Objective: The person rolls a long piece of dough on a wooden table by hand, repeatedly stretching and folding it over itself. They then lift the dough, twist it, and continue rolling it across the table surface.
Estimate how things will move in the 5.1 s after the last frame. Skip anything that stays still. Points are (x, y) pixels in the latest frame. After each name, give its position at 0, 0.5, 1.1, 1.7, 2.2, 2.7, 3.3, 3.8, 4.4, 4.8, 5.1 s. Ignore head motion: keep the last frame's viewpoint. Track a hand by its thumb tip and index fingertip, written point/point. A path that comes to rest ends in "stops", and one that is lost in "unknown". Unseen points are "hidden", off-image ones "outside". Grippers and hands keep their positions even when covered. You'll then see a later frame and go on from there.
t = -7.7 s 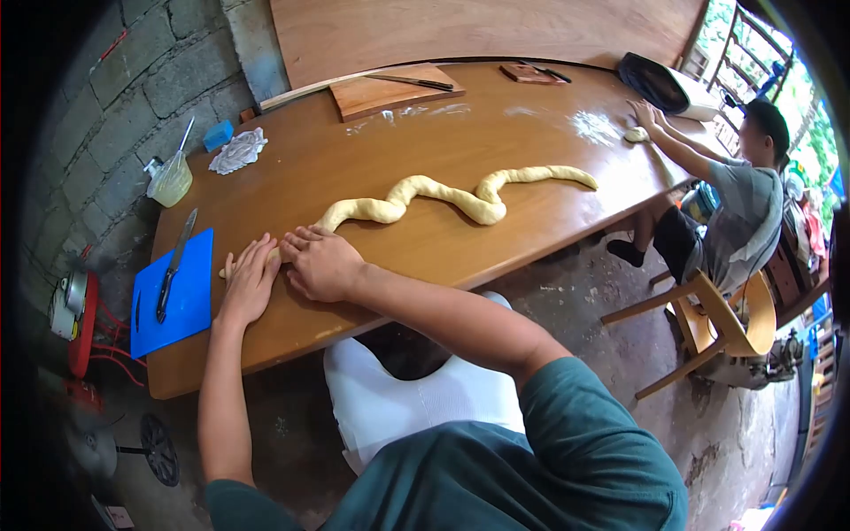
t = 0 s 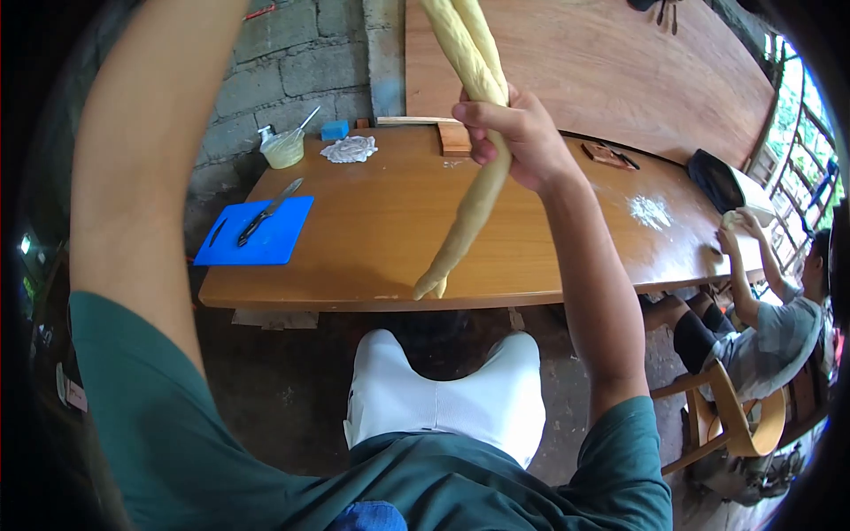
long yellow dough rope: hidden (526, 56) (523, 35) (480, 77) (455, 128) (443, 142) (438, 138) (437, 232) (446, 230) (438, 231) (421, 232)

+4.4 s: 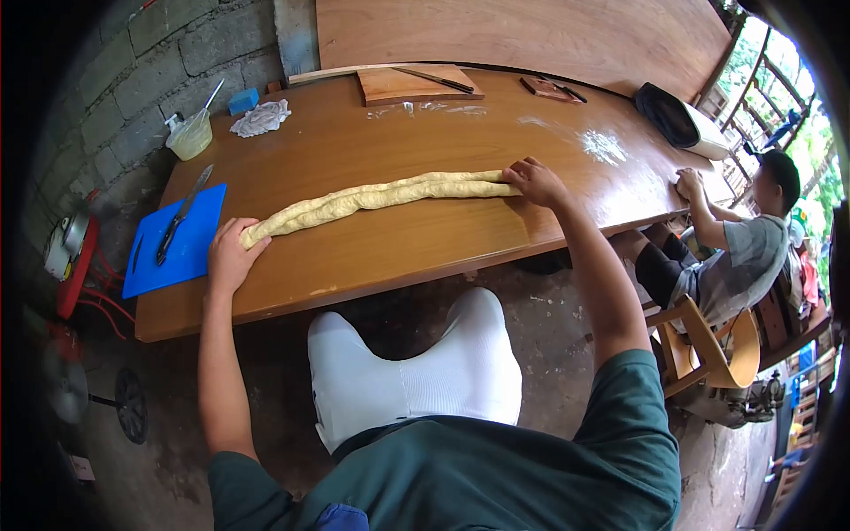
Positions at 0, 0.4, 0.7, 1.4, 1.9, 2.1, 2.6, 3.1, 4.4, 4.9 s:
long yellow dough rope: (379, 195) (369, 198) (350, 202) (375, 198) (373, 196) (372, 199) (387, 185) (422, 106) (397, 221) (411, 159)
left hand: (266, 240)/(254, 225) (244, 244)/(237, 233) (227, 219)/(227, 229) (275, 237)/(263, 206) (275, 227)/(253, 225) (259, 235)/(234, 234) (235, 234)/(215, 236) (196, 188)/(182, 202) (240, 251)/(227, 244) (184, 216)/(178, 223)
right hand: (504, 173)/(512, 171) (509, 199)/(513, 183) (533, 183)/(534, 183) (479, 191)/(497, 164) (472, 191)/(500, 182) (497, 191)/(524, 181) (565, 180)/(577, 185) (605, 151)/(606, 169) (538, 217)/(556, 218) (580, 162)/(584, 168)

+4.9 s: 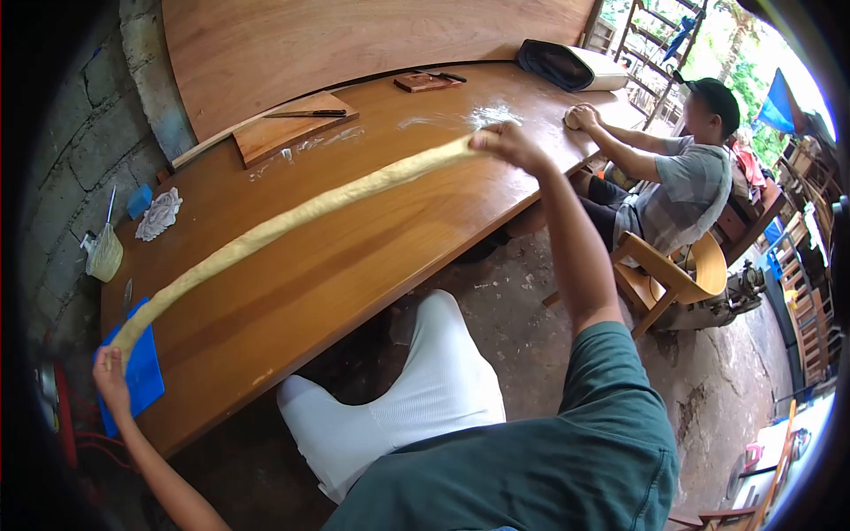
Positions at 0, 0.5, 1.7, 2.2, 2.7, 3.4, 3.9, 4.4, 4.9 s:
long yellow dough rope: (290, 220) (290, 267) (288, 210) (285, 251) (278, 241) (282, 221) (301, 265) (278, 268) (265, 265)
left hand: (123, 347)/(121, 354) (172, 345)/(158, 324) (256, 186)/(243, 175) (275, 276)/(263, 242) (269, 241)/(250, 230) (269, 206)/(253, 196) (272, 298)/(260, 279) (205, 319)/(191, 317) (243, 305)/(224, 277)
right hand: (463, 154)/(472, 156) (436, 186)/(439, 171) (266, 183)/(282, 170) (297, 264)/(309, 232) (278, 244)/(302, 205) (277, 198)/(287, 183) (341, 264)/(337, 231) (371, 222)/(394, 212) (320, 254)/(329, 215)

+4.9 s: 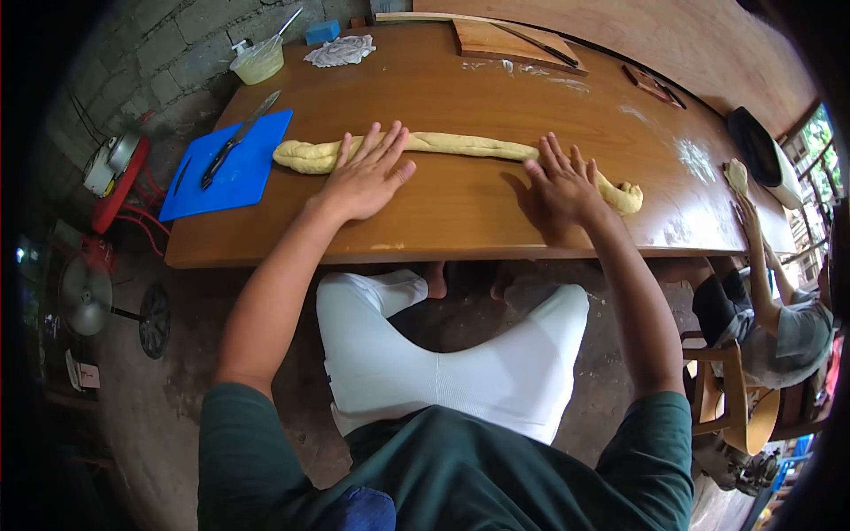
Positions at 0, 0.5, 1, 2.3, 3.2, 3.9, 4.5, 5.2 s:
long yellow dough rope: (458, 145) (470, 117) (484, 124) (508, 162) (466, 107) (468, 117) (515, 159) (463, 153)
left hand: (414, 168)/(404, 131) (394, 74)/(372, 59) (408, 98)/(395, 80) (412, 140)/(419, 117) (559, 82)/(541, 62) (546, 147)/(539, 134) (523, 172)/(519, 159) (575, 121)/(556, 100)
right hand: (521, 170)/(543, 141) (551, 87)/(576, 86) (545, 104)/(554, 106) (608, 173)/(621, 160) (563, 76)/(577, 77) (574, 147)/(583, 143) (647, 208)/(645, 219) (574, 125)/(593, 120)

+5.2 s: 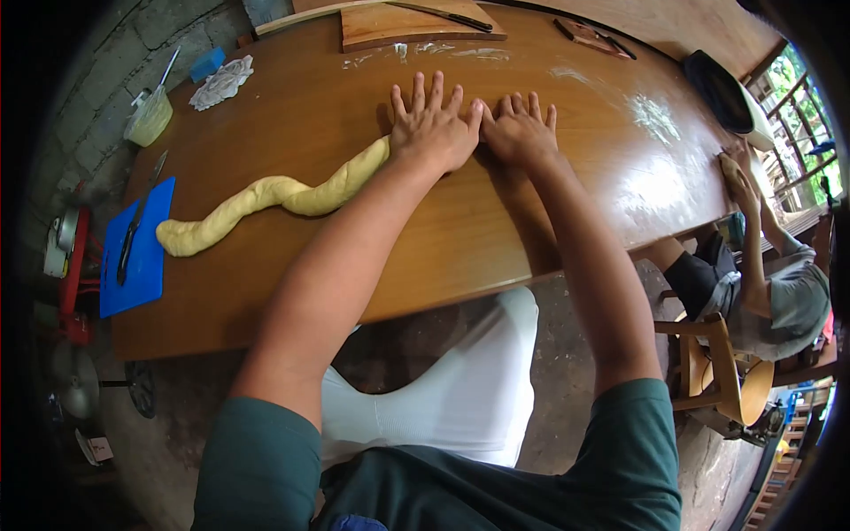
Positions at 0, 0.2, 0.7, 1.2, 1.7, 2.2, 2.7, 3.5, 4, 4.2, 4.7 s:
long yellow dough rope: (345, 182) (341, 160) (340, 144) (324, 158) (327, 195) (353, 133) (388, 109) (358, 185) (377, 109) (398, 97) (364, 107)
left hand: (478, 107)/(454, 83) (471, 68)/(452, 49) (481, 72)/(467, 65) (443, 205)/(446, 176) (408, 230)/(408, 167) (448, 86)/(417, 65) (426, 57)/(411, 41) (425, 270)/(424, 200) (424, 81)/(398, 70) (423, 61)/(407, 48) (422, 81)/(402, 59)
right hand: (480, 111)/(511, 96) (476, 67)/(497, 60) (476, 77)/(483, 74) (507, 215)/(520, 200) (514, 215)/(527, 177) (465, 76)/(499, 65) (481, 46)/(496, 46) (432, 244)/(455, 184) (435, 77)/(475, 64) (438, 53)/(473, 40) (434, 72)/(456, 60)

